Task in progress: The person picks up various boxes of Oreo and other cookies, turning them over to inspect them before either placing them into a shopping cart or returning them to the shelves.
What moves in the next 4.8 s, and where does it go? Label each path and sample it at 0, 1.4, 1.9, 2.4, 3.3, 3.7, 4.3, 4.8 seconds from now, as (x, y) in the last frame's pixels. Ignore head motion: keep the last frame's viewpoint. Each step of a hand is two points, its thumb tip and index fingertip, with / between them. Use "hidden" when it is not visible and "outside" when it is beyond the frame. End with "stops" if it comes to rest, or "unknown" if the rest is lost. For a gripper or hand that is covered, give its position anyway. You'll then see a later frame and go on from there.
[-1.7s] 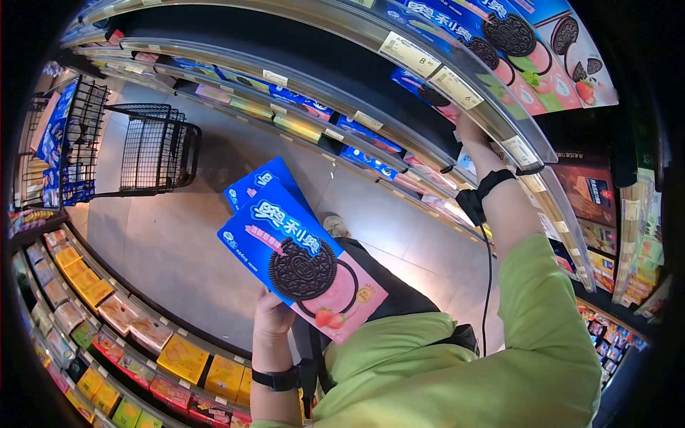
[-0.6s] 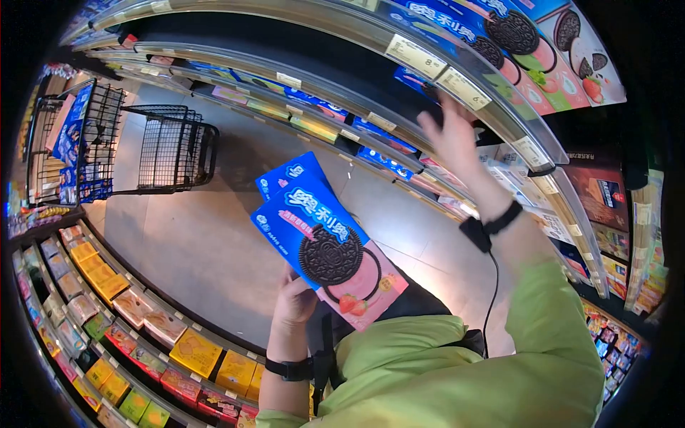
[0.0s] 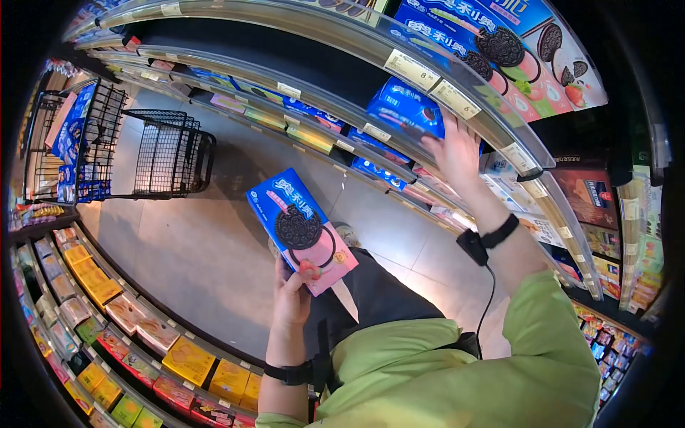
blue and pink strawberry Oreo box: (408, 111) (414, 113) (413, 114) (416, 115) (419, 127) stops
blue and pink strawberry Oreo box: (302, 231) (304, 239) (304, 236) (304, 236) (313, 236) (345, 218) (435, 137) (438, 126)
left hand: (308, 275)/(297, 246) (309, 286)/(300, 258) (309, 282)/(299, 252) (307, 282)/(299, 252) (319, 287)/(308, 250) (331, 257)/(296, 215) (382, 161)/(368, 114) (394, 137)/(390, 88)
right hand: (424, 142)/(442, 103) (439, 106)/(447, 103) (437, 107)/(446, 102) (444, 116)/(444, 114) (402, 164)/(411, 136) (385, 257)/(385, 221) (476, 158)/(475, 147) (485, 154)/(489, 142)

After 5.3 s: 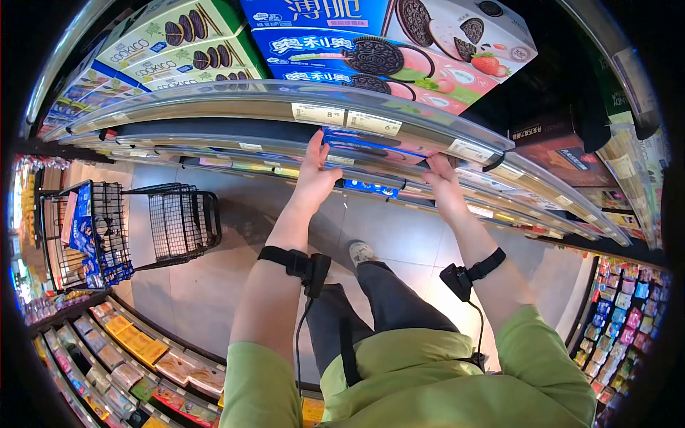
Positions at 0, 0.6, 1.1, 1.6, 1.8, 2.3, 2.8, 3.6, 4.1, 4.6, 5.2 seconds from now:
pink and green Oreo box: hidden hidden hidden hidden hidden (70, 218) (70, 218) (70, 218) (70, 218) (70, 218) (63, 240)
black wire shopping cart: (109, 233) (109, 233) (109, 233) (109, 233) (109, 233) (109, 233) (109, 233) (109, 233) (105, 231) (104, 231) (95, 232)
left hand: (339, 172)/(324, 132) (336, 171)/(321, 130) (339, 178)/(320, 135) (281, 302)/(279, 295) (271, 350)/(272, 346) (259, 392)/(259, 387) (262, 402)/(269, 399) (136, 344)/(139, 340) (68, 293)/(69, 288) (58, 256)/(67, 256) (60, 261)/(65, 259)
right hand: (424, 176)/(426, 145) (423, 178)/(426, 149) (426, 184)/(430, 161) (385, 255)/(384, 249) (363, 263)/(358, 255) (268, 288)/(271, 282) (195, 306)/(206, 302) (88, 247)/(84, 244) (85, 248)/(83, 243) (92, 247)/(90, 241) (92, 247)/(91, 241)

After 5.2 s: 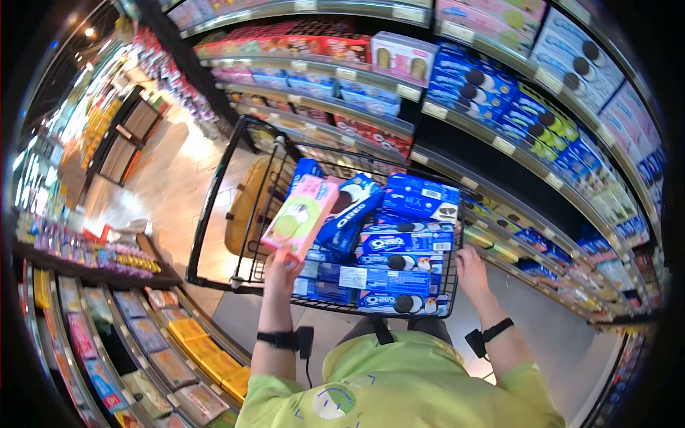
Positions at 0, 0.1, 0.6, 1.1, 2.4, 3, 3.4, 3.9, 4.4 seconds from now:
pink and green Oreo box: (301, 216) (299, 227) (398, 275) (404, 279) (421, 287) (373, 246) (383, 272) (377, 278) (369, 288)
left hand: (285, 246)/(288, 246) (282, 259)/(282, 254) (342, 303)/(344, 294) (350, 297)/(338, 262) (390, 312)/(390, 260) (322, 245)/(344, 241) (367, 262)/(380, 258) (325, 248)/(363, 245) (337, 273)/(359, 251)
right hand: (458, 261)/(460, 254) (459, 262)/(460, 253) (454, 260)/(445, 246) (460, 278)/(460, 249) (465, 264)/(436, 263) (446, 315)/(447, 273) (420, 327)/(404, 308) (407, 332)/(421, 301) (412, 329)/(411, 304)

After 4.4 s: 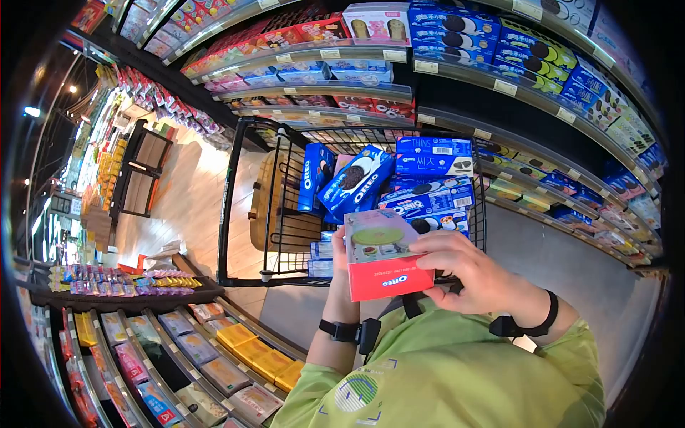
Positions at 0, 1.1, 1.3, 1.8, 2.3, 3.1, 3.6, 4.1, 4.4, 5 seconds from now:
pink and green Oreo box: (385, 255) (382, 253) (384, 253) (388, 249) (430, 216) (523, 234) (574, 245) (569, 247) (562, 241) (564, 235)
black wire shopping cart: (364, 203) (364, 203) (364, 203) (364, 203) (364, 203) (364, 203) (376, 205) (383, 208) (387, 210) (421, 204)
left hand: (349, 245)/(371, 219) (344, 225)/(373, 216) (336, 236)/(368, 220) (343, 234)/(366, 219) (381, 249)/(358, 208) (482, 259)/(472, 219) (499, 260)/(500, 232) (470, 259)/(474, 238) (462, 272)/(460, 252) (541, 264)/(540, 233)
right hand: (432, 291)/(421, 262) (427, 285)/(415, 254) (427, 285)/(415, 254) (438, 268)/(422, 233) (495, 214)/(483, 192) (557, 229)/(547, 215) (601, 242)/(595, 233) (595, 240)/(586, 234) (590, 232)/(580, 222) (586, 228)/(579, 216)

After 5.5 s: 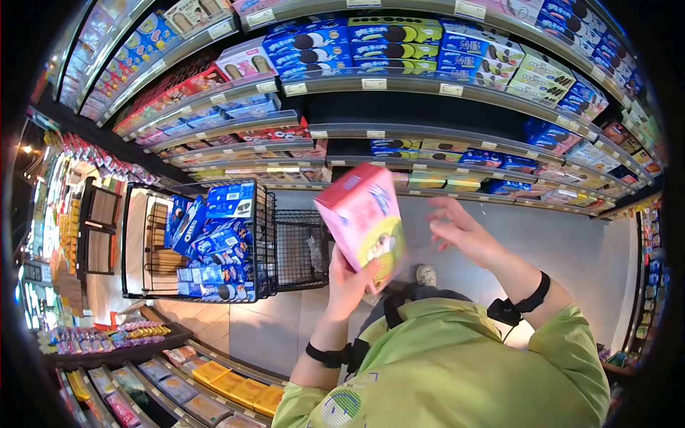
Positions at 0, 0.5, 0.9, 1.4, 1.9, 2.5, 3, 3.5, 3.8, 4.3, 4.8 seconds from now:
pink and green Oreo box: (364, 226) (344, 241) (346, 260) (353, 269) (382, 272) (374, 275) (379, 279) (395, 273) (405, 272) (407, 275) (433, 265)
left hand: (377, 263)/(357, 232) (346, 261)/(348, 239) (286, 273)/(301, 249) (285, 278)/(296, 258) (304, 289)/(316, 268) (300, 288)/(317, 277) (318, 286)/(334, 281) (348, 277)/(362, 280) (364, 275)/(376, 281) (370, 281)/(380, 287) (401, 261)/(406, 268)
right hand: (436, 219)/(431, 203) (409, 266)/(397, 243) (407, 275)/(396, 241) (412, 264)/(407, 230) (431, 227)/(419, 235) (422, 236)/(414, 247) (423, 240)/(415, 261) (427, 252)/(423, 269) (432, 252)/(429, 270) (431, 255)/(432, 267) (458, 256)/(454, 268)

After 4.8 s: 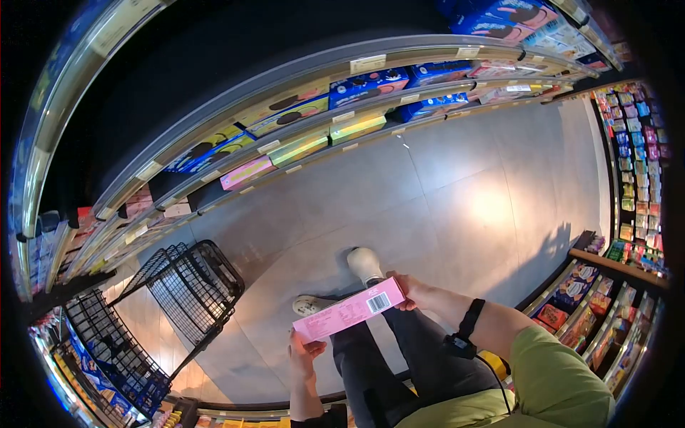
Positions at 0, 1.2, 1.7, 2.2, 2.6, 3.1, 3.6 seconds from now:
pink and green Oreo box: (349, 310) (302, 349) (245, 333) (235, 269) (237, 212) (217, 188) (224, 185)
left hand: (292, 330)/(310, 327) (281, 371)/(268, 350) (243, 346)/(228, 332) (226, 294)/(215, 279) (223, 238)/(208, 224) (211, 208)/(197, 195) (221, 202)/(207, 189)
right hand: (388, 271)/(388, 297) (322, 337)/(321, 314) (263, 329)/(245, 313) (260, 258)/(249, 237) (265, 209)/(262, 187) (243, 177)/(246, 167) (252, 167)/(248, 161)

